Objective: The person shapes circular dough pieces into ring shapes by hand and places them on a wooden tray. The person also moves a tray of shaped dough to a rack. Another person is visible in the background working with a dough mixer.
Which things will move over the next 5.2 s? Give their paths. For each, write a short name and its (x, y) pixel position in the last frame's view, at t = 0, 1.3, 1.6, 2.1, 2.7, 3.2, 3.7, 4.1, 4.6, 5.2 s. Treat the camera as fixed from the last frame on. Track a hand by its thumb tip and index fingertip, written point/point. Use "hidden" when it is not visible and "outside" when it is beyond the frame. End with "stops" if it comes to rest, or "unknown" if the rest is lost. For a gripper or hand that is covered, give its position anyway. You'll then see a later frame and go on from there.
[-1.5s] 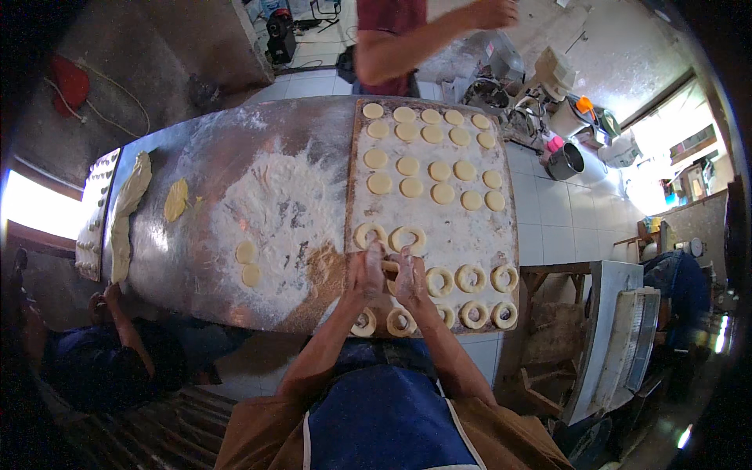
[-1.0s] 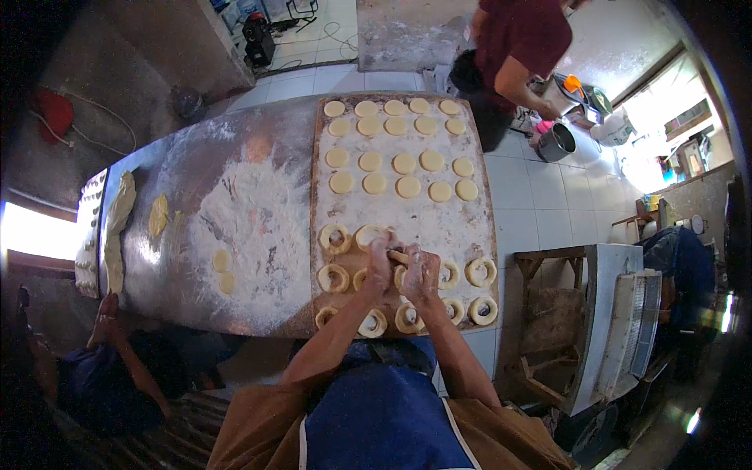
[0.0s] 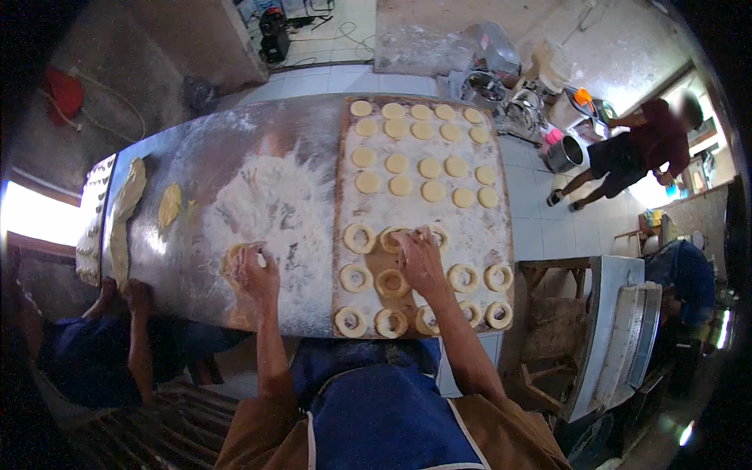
dough piece: hidden (250, 271) (249, 275) (275, 271) (352, 259) (415, 266) (469, 235) stops
left hand: (265, 250)/(262, 245) (249, 278)/(253, 271) (248, 274)/(244, 259) (266, 269)/(266, 258) (336, 239)/(351, 245) (403, 242)/(407, 238) (456, 215)/(449, 209) (453, 232)/(447, 214) (243, 262)/(229, 253) (253, 267)/(248, 256)
right hand: (408, 254)/(402, 235) (260, 279)/(265, 265) (253, 282)/(258, 255) (311, 240)/(292, 266) (366, 238)/(350, 253) (424, 253)/(413, 264) (479, 250)/(496, 234) (464, 267)/(470, 250) (382, 264)/(381, 248) (260, 269)/(258, 245)

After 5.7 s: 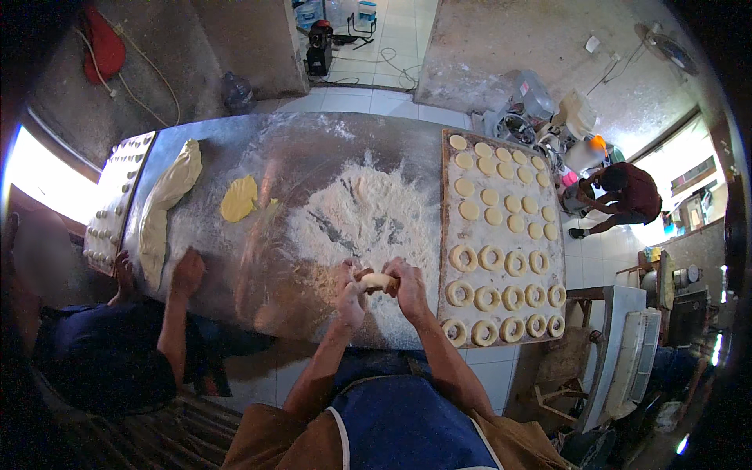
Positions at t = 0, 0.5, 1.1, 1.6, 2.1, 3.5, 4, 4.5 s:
dough piece: (376, 281) (419, 280) (490, 278) (533, 279) (544, 277) (557, 266) stops
dough piece: (551, 231) (551, 231) (551, 231) (551, 231) (551, 231) (541, 234) (413, 268) (411, 268)
dough piece: (535, 230) (535, 230) (535, 230) (535, 230) (535, 230) (526, 227) (364, 274) (368, 274)
left hand: (364, 283)/(359, 263) (407, 261)/(411, 275) (474, 258)/(479, 263) (524, 261)/(520, 263) (537, 255)/(537, 261) (529, 236)/(526, 228) (364, 278)/(350, 268) (408, 277)/(403, 267)
right hand: (397, 258)/(382, 279) (427, 261)/(412, 284) (501, 259)/(479, 276) (543, 262)/(530, 283) (554, 270)/(540, 277) (538, 236)/(541, 232) (421, 269)/(420, 260) (416, 275)/(424, 257)

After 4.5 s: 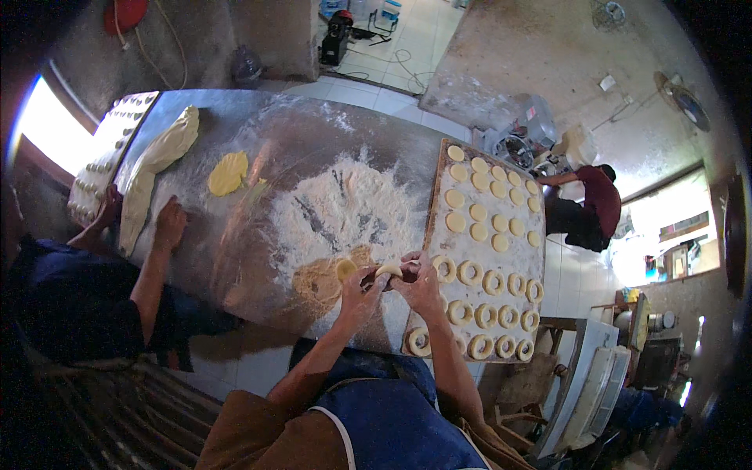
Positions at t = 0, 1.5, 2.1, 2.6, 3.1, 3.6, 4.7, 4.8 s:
dough piece: (389, 270) (473, 282) (523, 282) (544, 267) (535, 260) stops
dough piece: (501, 242) (501, 242) (501, 242) (501, 242) (501, 242) (494, 244) (381, 261) (386, 266)
dough piece: (478, 231) (478, 231) (478, 231) (478, 231) (478, 231) (468, 235) (324, 240) (324, 240)
left hand: (385, 278)/(381, 268) (456, 261)/(462, 267) (518, 259)/(517, 269) (524, 243)/(523, 249) (522, 254)/(515, 241) (462, 241)/(457, 226) (380, 265)/(377, 253) (380, 264)/(378, 251)
right hand: (393, 278)/(404, 261) (492, 269)/(474, 284) (538, 277)/(518, 280) (548, 268)/(544, 270) (525, 266)/(537, 253) (489, 247)/(494, 242) (384, 268)/(395, 248) (387, 271)/(393, 250)

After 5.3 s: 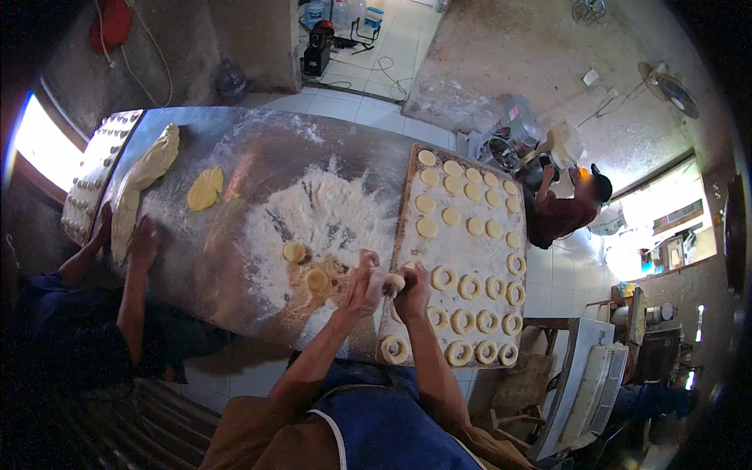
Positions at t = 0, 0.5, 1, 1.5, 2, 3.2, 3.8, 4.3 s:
dough piece: (392, 282) (440, 278) (467, 279) (493, 276) (497, 256) stops
dough piece: (513, 240) (513, 240) (513, 240) (513, 240) (513, 240) (349, 265) (346, 271) (381, 278)
left hand: (377, 268)/(377, 260) (424, 261)/(429, 266) (460, 259)/(465, 269) (483, 257)/(482, 261) (486, 251)/(482, 238) (338, 269)/(334, 258) (339, 275)/(336, 257) (371, 257)/(372, 269)
right hand: (409, 262)/(388, 274) (459, 262)/(435, 270) (473, 268)/(462, 281) (501, 268)/(490, 273) (505, 261)/(519, 245) (356, 268)/(365, 260) (372, 255)/(358, 268) (392, 260)/(381, 274)

